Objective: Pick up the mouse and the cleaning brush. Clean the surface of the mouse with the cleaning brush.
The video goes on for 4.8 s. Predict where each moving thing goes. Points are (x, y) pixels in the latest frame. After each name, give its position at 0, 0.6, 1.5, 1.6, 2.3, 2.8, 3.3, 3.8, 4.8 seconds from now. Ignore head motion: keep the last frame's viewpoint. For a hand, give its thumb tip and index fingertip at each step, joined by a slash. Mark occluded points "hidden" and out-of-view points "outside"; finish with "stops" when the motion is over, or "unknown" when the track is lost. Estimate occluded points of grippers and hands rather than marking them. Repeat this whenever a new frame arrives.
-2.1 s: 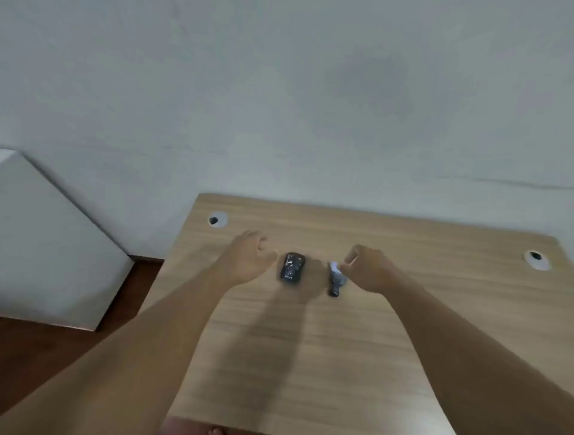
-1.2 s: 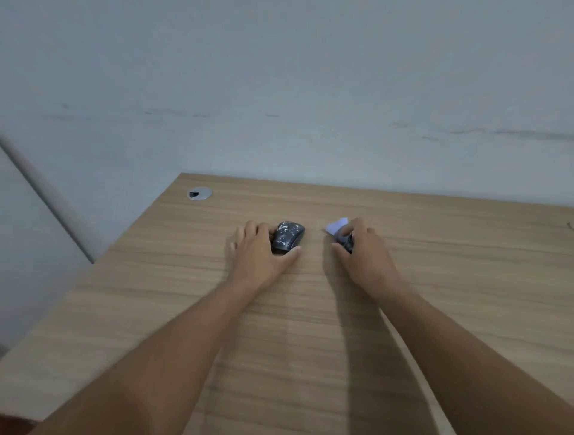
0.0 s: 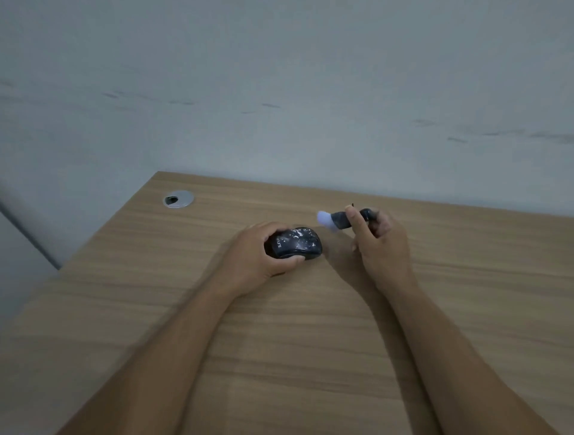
black cleaning brush with lavender bristles: (345, 219) (336, 219) (350, 232) (354, 226) (354, 231) (331, 226) (305, 231) (298, 232) (328, 224)
left hand: (302, 257)/(294, 233) (300, 248)/(297, 226) (303, 252)/(301, 229) (305, 251)/(302, 228) (305, 250)/(302, 230) (301, 252)/(297, 231) (304, 256)/(298, 227) (304, 258)/(298, 227) (300, 259)/(300, 221)
right hand: (353, 210)/(351, 221) (341, 210)/(343, 217) (355, 218)/(357, 230) (362, 214)/(360, 225) (362, 217)/(364, 232) (338, 212)/(339, 222) (306, 219)/(315, 224) (299, 218)/(308, 222) (330, 207)/(335, 224)

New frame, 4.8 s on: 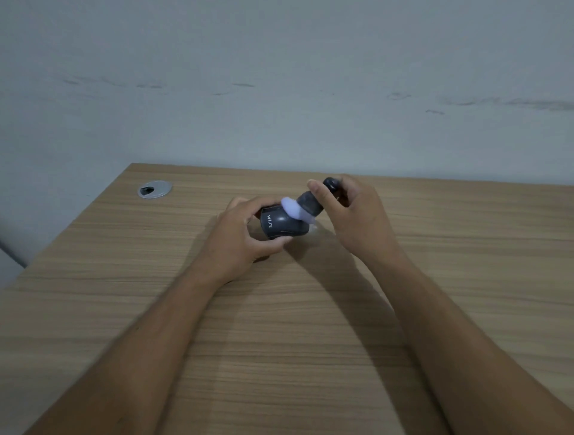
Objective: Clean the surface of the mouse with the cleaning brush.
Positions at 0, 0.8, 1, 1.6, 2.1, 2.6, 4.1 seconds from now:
black computer mouse: (284, 222) (279, 211) (279, 209) (280, 211) stops
black cleaning brush with lavender bristles: (313, 200) (311, 195) (330, 201) (305, 187) (291, 183) (297, 212) (322, 201)
left hand: (287, 240)/(284, 202) (286, 228)/(276, 198) (286, 226)/(276, 198) (284, 228)/(274, 198) (288, 231)/(280, 201) (279, 231)/(274, 195) (290, 229)/(281, 198)
right hand: (314, 184)/(320, 201) (318, 178)/(320, 194) (330, 186)/(333, 199) (313, 175)/(314, 182) (299, 177)/(304, 177) (294, 201)/(302, 204) (324, 190)/(328, 197)

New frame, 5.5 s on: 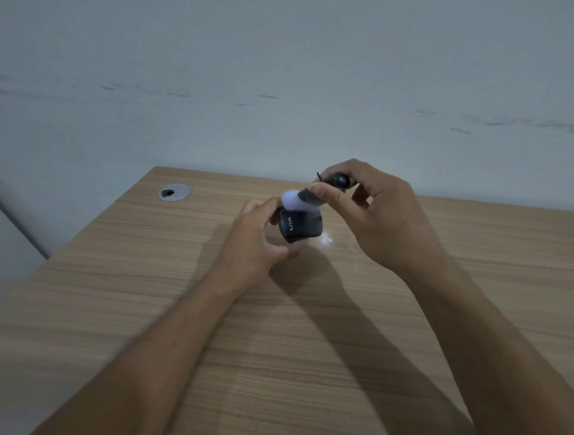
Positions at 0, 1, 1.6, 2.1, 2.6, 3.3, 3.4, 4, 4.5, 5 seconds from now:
black computer mouse: (300, 222) (291, 216) (292, 218) (294, 217) (301, 224) (304, 231) (309, 232) (307, 233) (305, 233) (310, 225)
black cleaning brush with lavender bristles: (314, 193) (337, 214) (326, 206) (334, 201) (334, 200) (340, 203) (345, 201) (333, 206) (336, 207) (344, 190)
left hand: (300, 245)/(294, 206) (299, 231)/(290, 210) (303, 234)/(294, 210) (302, 233)/(294, 207) (303, 239)/(298, 204) (300, 252)/(306, 210) (303, 251)/(311, 208) (293, 250)/(298, 208) (296, 247)/(304, 204) (298, 237)/(306, 201)
right hand: (321, 190)/(324, 190) (336, 198)/(343, 208) (328, 196)/(333, 200) (338, 185)/(341, 199) (344, 177)/(348, 201) (339, 187)/(348, 198) (346, 183)/(355, 197) (339, 183)/(347, 207) (342, 182)/(355, 207) (359, 164)/(363, 194)

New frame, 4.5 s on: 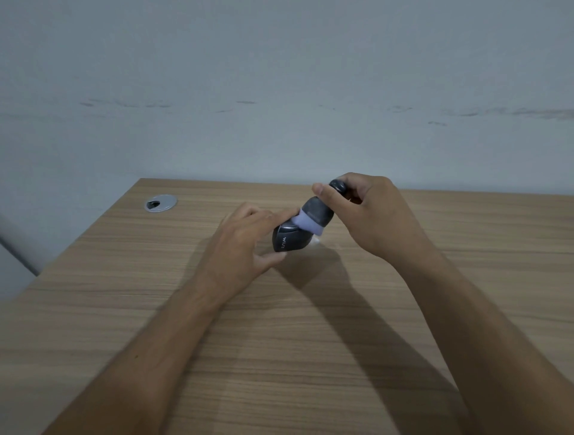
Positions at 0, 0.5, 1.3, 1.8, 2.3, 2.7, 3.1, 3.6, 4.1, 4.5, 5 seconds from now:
black computer mouse: (292, 235) (295, 227) (298, 226) (284, 215) (286, 214) (285, 214) (289, 227) (292, 221) (297, 227) (284, 213) (287, 216)
black cleaning brush with lavender bristles: (320, 208) (326, 191) (334, 194) (334, 203) (337, 186) (335, 194) (313, 202) (305, 215) (309, 203) (309, 220) (318, 202)
left hand: (284, 250)/(289, 207) (284, 240)/(290, 204) (294, 247)/(292, 201) (290, 233)/(282, 205) (285, 230)/(284, 207) (284, 230)/(284, 208) (293, 234)/(286, 218) (293, 247)/(289, 208) (290, 250)/(293, 216) (290, 235)/(286, 208) (291, 227)/(284, 209)
right hand: (323, 183)/(338, 206) (338, 165)/(345, 193) (337, 173)/(345, 192) (338, 184)/(340, 197) (347, 163)/(347, 183) (340, 171)/(343, 191) (317, 184)/(318, 197) (304, 202)/(312, 208) (311, 196)/(317, 198) (310, 209)/(314, 211) (321, 180)/(326, 195)

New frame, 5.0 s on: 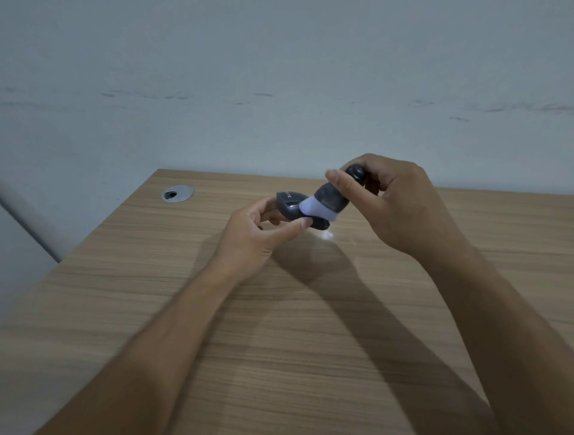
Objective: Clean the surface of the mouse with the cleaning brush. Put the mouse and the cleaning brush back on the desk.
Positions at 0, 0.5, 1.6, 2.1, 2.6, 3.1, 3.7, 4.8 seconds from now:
black computer mouse: (300, 209) (309, 218) (319, 224) (301, 217) (306, 214) (310, 211) (308, 212) (255, 243)
black cleaning brush with lavender bristles: (333, 196) (341, 191) (334, 187) (323, 194) (344, 185) (352, 185) (350, 187) (302, 251)
left hand: (304, 219)/(297, 202) (307, 239)/(305, 198) (304, 246)/(319, 202) (292, 234)/(293, 197) (294, 233)/(302, 192) (313, 233)/(304, 191) (306, 227)/(306, 212) (275, 247)/(244, 247)
right hand: (337, 173)/(341, 189) (346, 171)/(353, 189) (340, 167)/(347, 185) (330, 167)/(341, 195) (347, 162)/(358, 189) (360, 163)/(363, 186) (350, 166)/(361, 188) (294, 253)/(293, 243)

